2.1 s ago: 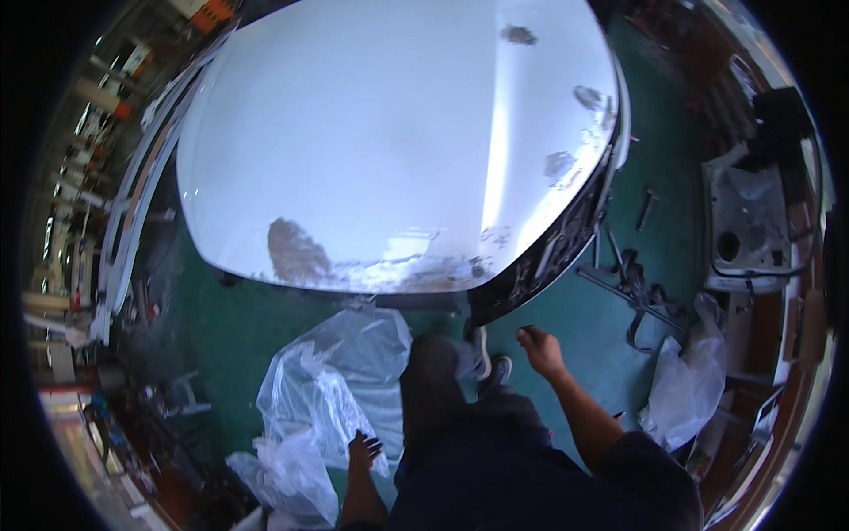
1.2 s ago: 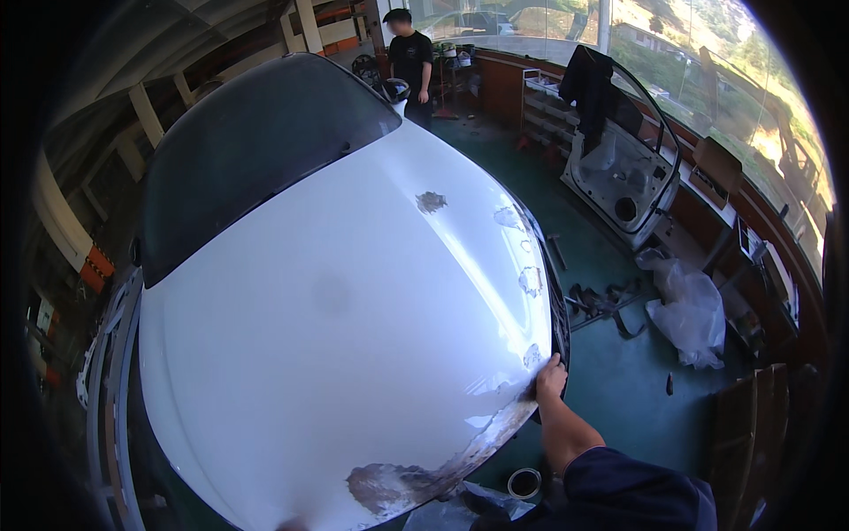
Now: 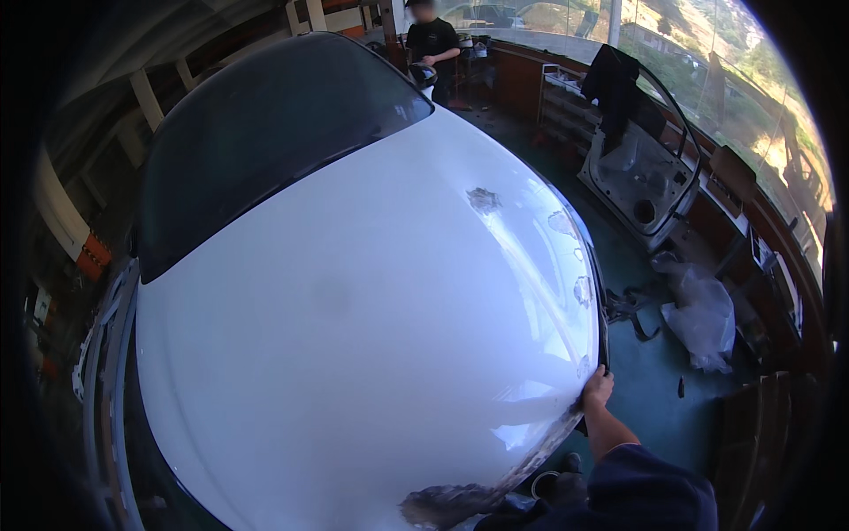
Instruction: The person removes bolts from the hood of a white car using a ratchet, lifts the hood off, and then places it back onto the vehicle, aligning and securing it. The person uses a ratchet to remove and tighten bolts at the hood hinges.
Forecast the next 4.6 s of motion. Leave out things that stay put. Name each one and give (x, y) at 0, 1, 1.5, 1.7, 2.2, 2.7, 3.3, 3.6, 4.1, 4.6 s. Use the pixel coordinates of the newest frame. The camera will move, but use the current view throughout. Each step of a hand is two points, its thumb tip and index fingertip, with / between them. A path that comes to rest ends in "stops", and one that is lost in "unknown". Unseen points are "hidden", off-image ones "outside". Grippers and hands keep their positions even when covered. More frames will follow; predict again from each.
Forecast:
white car hood with sanded patches: (371, 319) (335, 383) (324, 396) (316, 398) (301, 428) (356, 364) (430, 324) (430, 324) (452, 303) (431, 272)
small dark metal hand tool: hidden hidden hidden hidden hidden (584, 446) (639, 479) (677, 438) hidden hidden
left hand: (289, 502)/(299, 496) (359, 529)/(373, 526) outside outside outside outside (509, 500)/(503, 503) (535, 423)/(519, 419) (582, 393)/(572, 385) (563, 252)/(555, 233)
right hand: (602, 366)/(605, 374) (595, 441)/(595, 440) (551, 443)/(553, 438) (548, 444)/(551, 438) (595, 430)/(599, 426) (583, 456)/(584, 451) (633, 484)/(631, 487) (673, 439)/(671, 444) (671, 447)/(669, 451) (686, 341)/(684, 345)

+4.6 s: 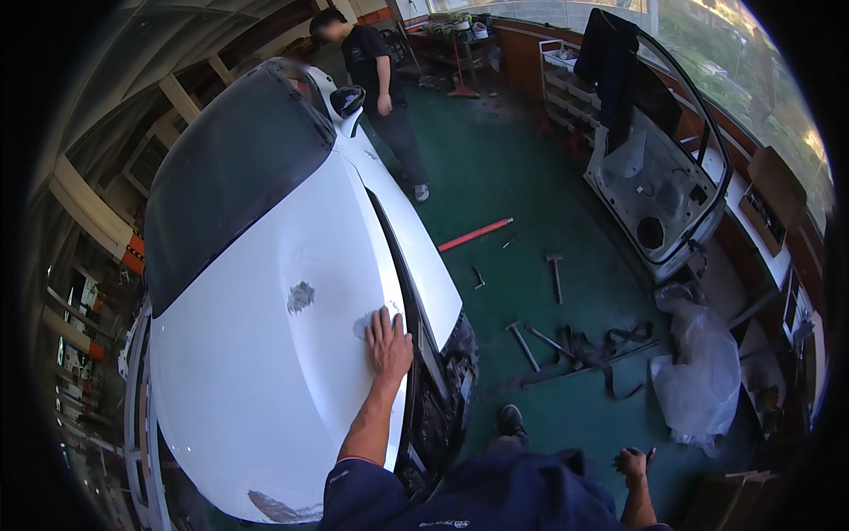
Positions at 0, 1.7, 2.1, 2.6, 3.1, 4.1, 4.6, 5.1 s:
white car hood with sanded patches: (272, 345) (309, 216) (311, 200) (311, 196) (311, 199) (312, 206) stops
small dark metal hand tool: hidden (468, 192) (382, 176) (373, 180) (376, 183) (518, 164) (465, 159) (482, 163)
left hand: (410, 336)/(398, 314) (364, 201)/(327, 195) (367, 199)/(330, 191) (370, 194)/(334, 193) unknown
right hand: (623, 450)/(620, 453) (475, 194)/(470, 193) (384, 180)/(369, 175) (370, 185)/(379, 182) (371, 187)/(381, 187) (507, 168)/(508, 170) (454, 162)/(458, 164) (471, 169)/(473, 171)

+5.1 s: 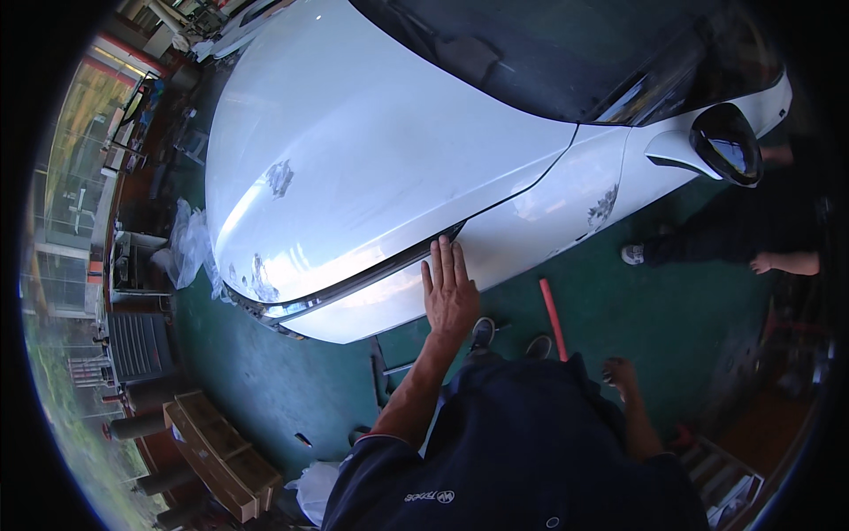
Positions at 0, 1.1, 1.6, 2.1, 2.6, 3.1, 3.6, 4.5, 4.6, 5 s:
small dark metal hand tool: (609, 381) (580, 290) (542, 213) (553, 211) (616, 239) (589, 209) (531, 245) (516, 251) (515, 254) (520, 261)
left hand: (468, 279)/(458, 243) (494, 211)/(501, 231) (487, 218)/(499, 236) (495, 228)/(504, 241) (593, 235)/(567, 208) (493, 212)/(513, 227) (482, 215)/(499, 235) (484, 219)/(502, 246) stops
right hand: (604, 362)/(603, 363) (569, 295)/(573, 288) (527, 210)/(541, 222) (535, 211)/(542, 217) (597, 246)/(594, 242) (586, 221)/(583, 214) (525, 267)/(535, 244) (511, 261)/(522, 244) (513, 272)/(526, 252) (518, 264)/(529, 246)

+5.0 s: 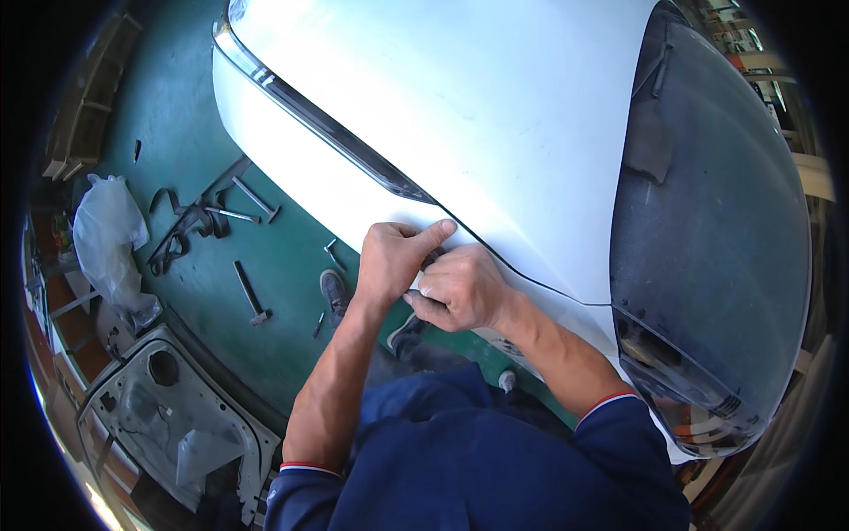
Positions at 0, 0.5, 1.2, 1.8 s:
small dark metal hand tool: (419, 296) (427, 292) (482, 377) hidden
left hand: (451, 226)/(426, 257) (453, 224)/(428, 251) (483, 245)/(447, 263) (448, 286)/(470, 240)
right hand: (415, 295)/(443, 299) (416, 293)/(436, 289) (469, 379)/(473, 377) (470, 417)/(466, 421)

